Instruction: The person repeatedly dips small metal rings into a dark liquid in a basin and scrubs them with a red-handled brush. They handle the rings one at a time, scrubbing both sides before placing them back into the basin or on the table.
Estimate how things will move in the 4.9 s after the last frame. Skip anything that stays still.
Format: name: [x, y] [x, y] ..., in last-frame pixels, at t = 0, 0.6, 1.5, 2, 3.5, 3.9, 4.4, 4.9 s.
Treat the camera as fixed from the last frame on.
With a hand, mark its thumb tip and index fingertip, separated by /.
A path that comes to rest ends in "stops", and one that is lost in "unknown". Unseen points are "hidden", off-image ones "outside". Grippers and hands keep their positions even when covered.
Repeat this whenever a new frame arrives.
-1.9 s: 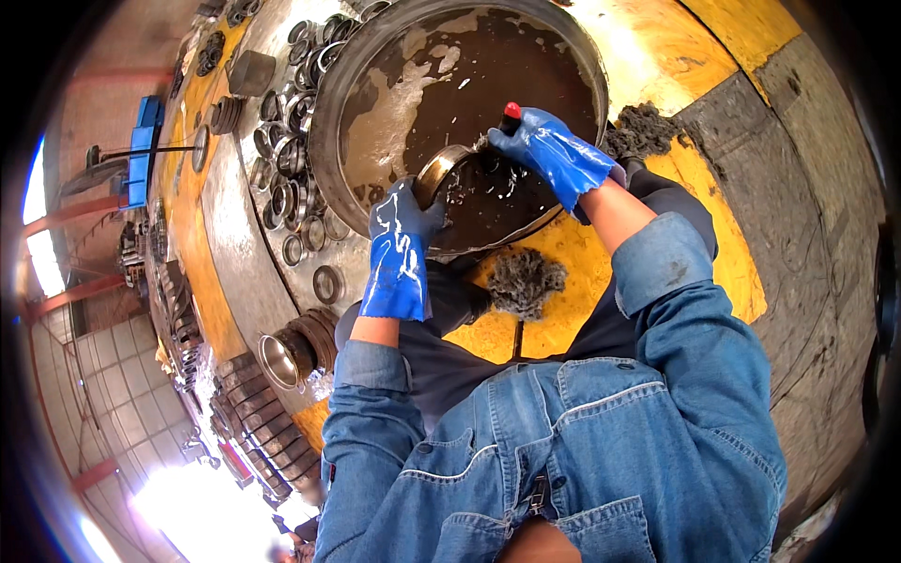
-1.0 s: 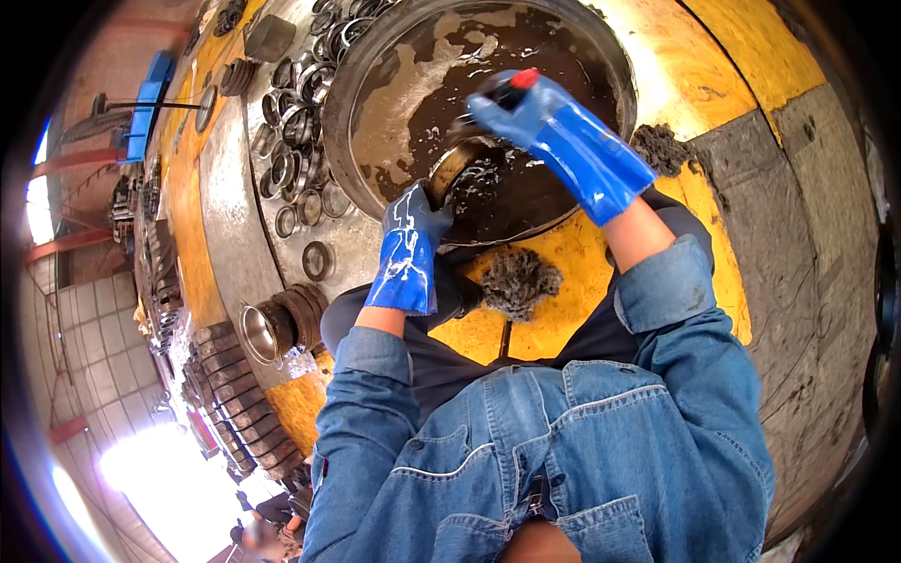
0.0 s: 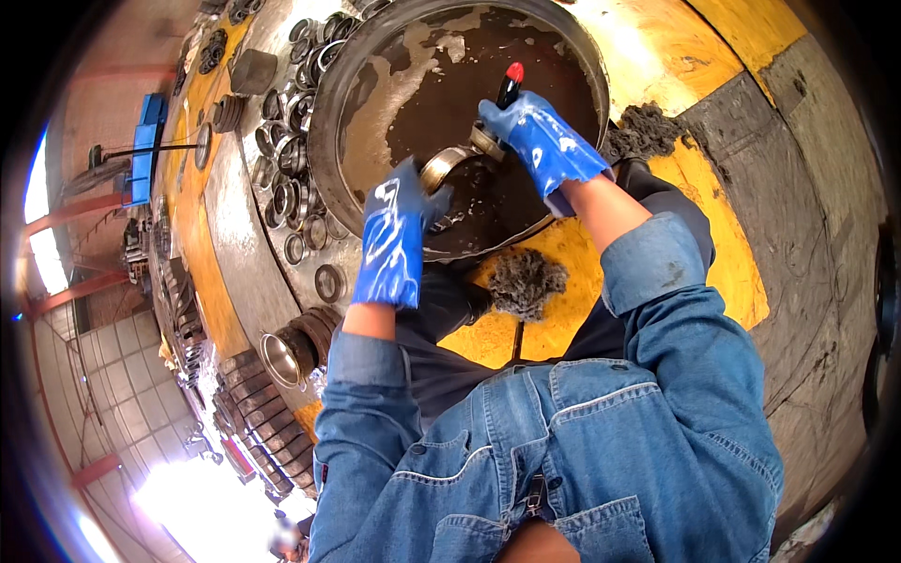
black brush with red-tipped handle: [500, 110] [484, 93] [475, 99] [486, 109] [460, 128] [487, 134] [431, 145] [439, 131]
metal bearing ring: [448, 170] [425, 198] [437, 185] [443, 179] [431, 186] [427, 192] [421, 200] [420, 197]
left hand: [449, 189]/[422, 172] [422, 202]/[403, 185] [439, 214]/[418, 191] [443, 211]/[418, 192] [441, 210]/[418, 189] [463, 177]/[449, 155] [440, 206]/[416, 190] [434, 210]/[413, 193]
right hand: [479, 105]/[499, 122] [456, 90]/[486, 114] [434, 107]/[463, 121] [463, 111]/[484, 117] [440, 134]/[466, 154] [478, 140]/[494, 135] [413, 137]/[442, 157] [416, 140]/[448, 150]

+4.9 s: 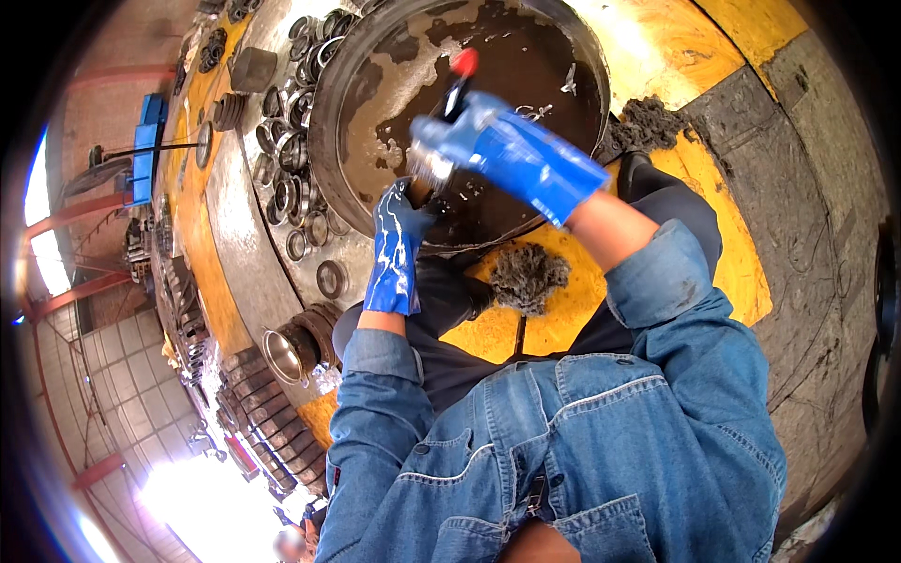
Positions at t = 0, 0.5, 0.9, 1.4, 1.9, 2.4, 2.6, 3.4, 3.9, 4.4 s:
black brush with red-tipped handle: [443, 121] [503, 117] [445, 129] [466, 111] [517, 111] [490, 98] [430, 163] [506, 112] [472, 98] [489, 101]
metal bearing ring: [424, 189] [445, 172] [435, 177] [447, 172] [456, 164] [443, 171] [421, 195] [455, 162] [438, 173] [444, 166]
left hand: [438, 201]/[417, 184] [439, 200]/[419, 185] [442, 199]/[423, 180] [443, 197]/[420, 176] [448, 187]/[423, 161] [450, 183]/[431, 162] [441, 195]/[426, 181] [457, 177]/[428, 159] [447, 186]/[426, 167] [449, 180]/[425, 159]
right hand: [420, 130]/[452, 141] [487, 125]/[507, 122] [428, 147]/[448, 132] [445, 128]/[461, 125] [502, 116]/[515, 128] [472, 102]/[490, 115] [421, 161]/[437, 153] [490, 113]/[506, 125] [449, 114]/[470, 119] [468, 108]/[489, 120]

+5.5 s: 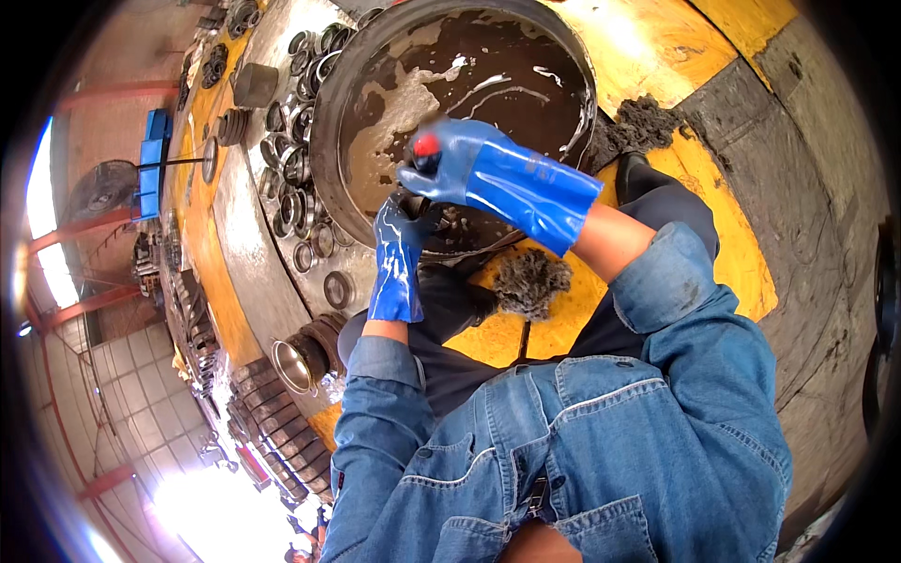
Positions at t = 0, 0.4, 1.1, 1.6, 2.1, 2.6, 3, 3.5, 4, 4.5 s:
black brush with red-tipped handle: [420, 169] [431, 142] [504, 116] [445, 145] [483, 117] [467, 128] [468, 134] [447, 146] [463, 236] [468, 193]
metal bearing ring: [418, 205] [421, 195] [468, 178] [426, 188] [434, 190] [437, 193] [437, 189] [429, 197] [438, 195] [443, 195]
left hand: [435, 208]/[417, 199] [437, 210]/[414, 198] [459, 175]/[447, 155] [433, 213]/[411, 201] [427, 196]/[421, 196] [427, 207]/[420, 202] [431, 203]/[427, 191] [385, 182]/[406, 191] [401, 179]/[412, 184] [414, 176]/[417, 187]
right hand: [409, 174]/[427, 164] [409, 148]/[429, 144] [494, 122]/[508, 120] [437, 149]/[454, 140] [457, 126]/[473, 134] [437, 145]/[457, 139] [456, 130]/[473, 143] [419, 153]/[426, 150] [459, 240]/[455, 232] [451, 203]/[468, 212]

